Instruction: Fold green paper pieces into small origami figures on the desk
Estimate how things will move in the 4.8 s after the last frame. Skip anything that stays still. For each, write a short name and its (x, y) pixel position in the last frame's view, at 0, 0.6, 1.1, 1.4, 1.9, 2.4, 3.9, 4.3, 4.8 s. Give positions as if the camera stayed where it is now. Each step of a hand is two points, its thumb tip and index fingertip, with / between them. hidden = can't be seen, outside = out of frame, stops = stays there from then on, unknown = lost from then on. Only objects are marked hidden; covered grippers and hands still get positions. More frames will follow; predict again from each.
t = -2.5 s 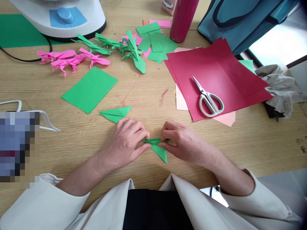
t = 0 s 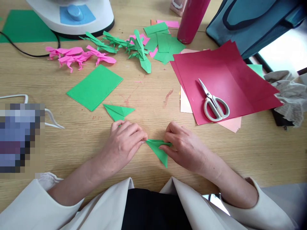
left hand: (142, 138)/(145, 142) (146, 139)/(146, 144) (147, 138)/(145, 143) (146, 138)/(144, 144) (141, 141)/(144, 141) (142, 157)/(155, 147) (157, 164)/(163, 150) (156, 165)/(163, 149) (159, 168)/(164, 150)
right hand: (162, 145)/(168, 148) (160, 147)/(167, 148) (162, 145)/(168, 148) (162, 144)/(167, 147) (162, 143)/(166, 146) (162, 143)/(166, 146) (171, 153)/(168, 155) (176, 164)/(165, 155) (177, 162)/(168, 154)

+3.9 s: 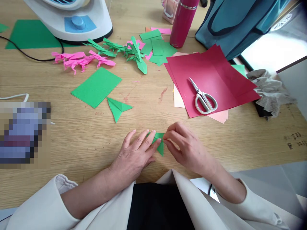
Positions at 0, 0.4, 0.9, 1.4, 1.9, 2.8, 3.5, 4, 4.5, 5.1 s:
green origami paper piece: (158, 141) (159, 141) (159, 141) (159, 140) (159, 140) (158, 141) (159, 140) (157, 137) (159, 135) (159, 134)
left hand: (155, 154)/(160, 141) (154, 155)/(160, 141) (157, 157)/(161, 141) (157, 159)/(162, 141) (156, 163)/(162, 143) (155, 171)/(165, 149) (157, 170)/(157, 140) (159, 168)/(153, 141) (157, 174)/(153, 144) (156, 171)/(154, 143)
right hand: (166, 141)/(164, 143) (171, 151)/(162, 145) (172, 150)/(164, 143) (173, 149)/(165, 144) (173, 149)/(165, 145) (173, 149)/(165, 145) (165, 154)/(161, 141) (152, 166)/(151, 145) (146, 169)/(150, 140) (148, 164)/(151, 139)

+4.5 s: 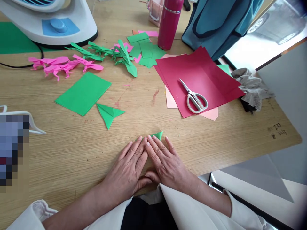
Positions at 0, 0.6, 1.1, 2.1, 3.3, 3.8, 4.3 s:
left hand: (155, 178)/(149, 147) (154, 176)/(150, 147) (153, 174)/(150, 147) (153, 174)/(150, 148) (152, 139)/(148, 139) (150, 137)/(150, 137) (153, 149)/(148, 139)
right hand: (144, 175)/(145, 144) (145, 170)/(147, 142) (147, 166)/(150, 139) (162, 154)/(165, 130) (178, 175)/(168, 166) outside outside

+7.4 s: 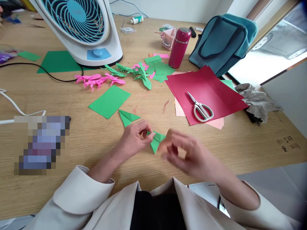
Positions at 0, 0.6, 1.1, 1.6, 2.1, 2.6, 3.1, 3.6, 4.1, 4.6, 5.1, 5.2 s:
green origami paper piece: (156, 141) (150, 141) (149, 140) (150, 139) (154, 141) (155, 141) (152, 139) (152, 139) (154, 138) (158, 136) (156, 131) (156, 131)
left hand: (154, 134)/(150, 137) (147, 133)/(144, 136) (148, 126)/(150, 135) (145, 146)/(155, 139) (148, 150)/(157, 139) (156, 156)/(156, 138) (156, 166)/(161, 143) (156, 170)/(162, 146) (156, 168)/(160, 142) (155, 147)/(157, 140) (152, 135)/(154, 131) (151, 135)/(154, 131)

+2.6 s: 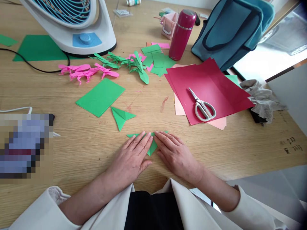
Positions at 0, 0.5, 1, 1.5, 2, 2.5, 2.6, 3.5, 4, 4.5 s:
green origami paper piece: (151, 142) (148, 140) (149, 139) (151, 139) (155, 137) (152, 131) (152, 131) (150, 134) (152, 137) (153, 137)
left hand: (152, 158)/(153, 139) (152, 169)/(158, 144) (153, 172)/(159, 147) (152, 171)/(157, 143) (151, 149)/(153, 141) (148, 136)/(151, 131) (147, 135)/(151, 131) (144, 135)/(149, 131) stops
right hand: (157, 152)/(152, 138) (157, 153)/(154, 134) (156, 152)/(156, 131) (159, 149)/(163, 127) (163, 134)/(165, 128) (159, 125)/(161, 125) (159, 126)/(161, 126) (158, 132)/(156, 130) (159, 134)/(154, 131) (160, 134)/(157, 129)

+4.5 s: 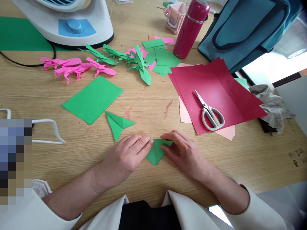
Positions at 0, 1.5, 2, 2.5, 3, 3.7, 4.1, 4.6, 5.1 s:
left hand: (146, 150)/(153, 142) (147, 150)/(153, 144) (146, 149)/(154, 142) (145, 149)/(153, 142) (147, 148)/(154, 142) (148, 149)/(156, 143) (148, 148)/(159, 142) stops
right hand: (164, 147)/(161, 141) (161, 141)/(160, 143) (166, 144)/(160, 146) (164, 151)/(156, 147) (165, 154)/(158, 151) (169, 155)/(158, 150) (169, 155)/(157, 151) (167, 154)/(156, 152) (165, 156)/(155, 153)

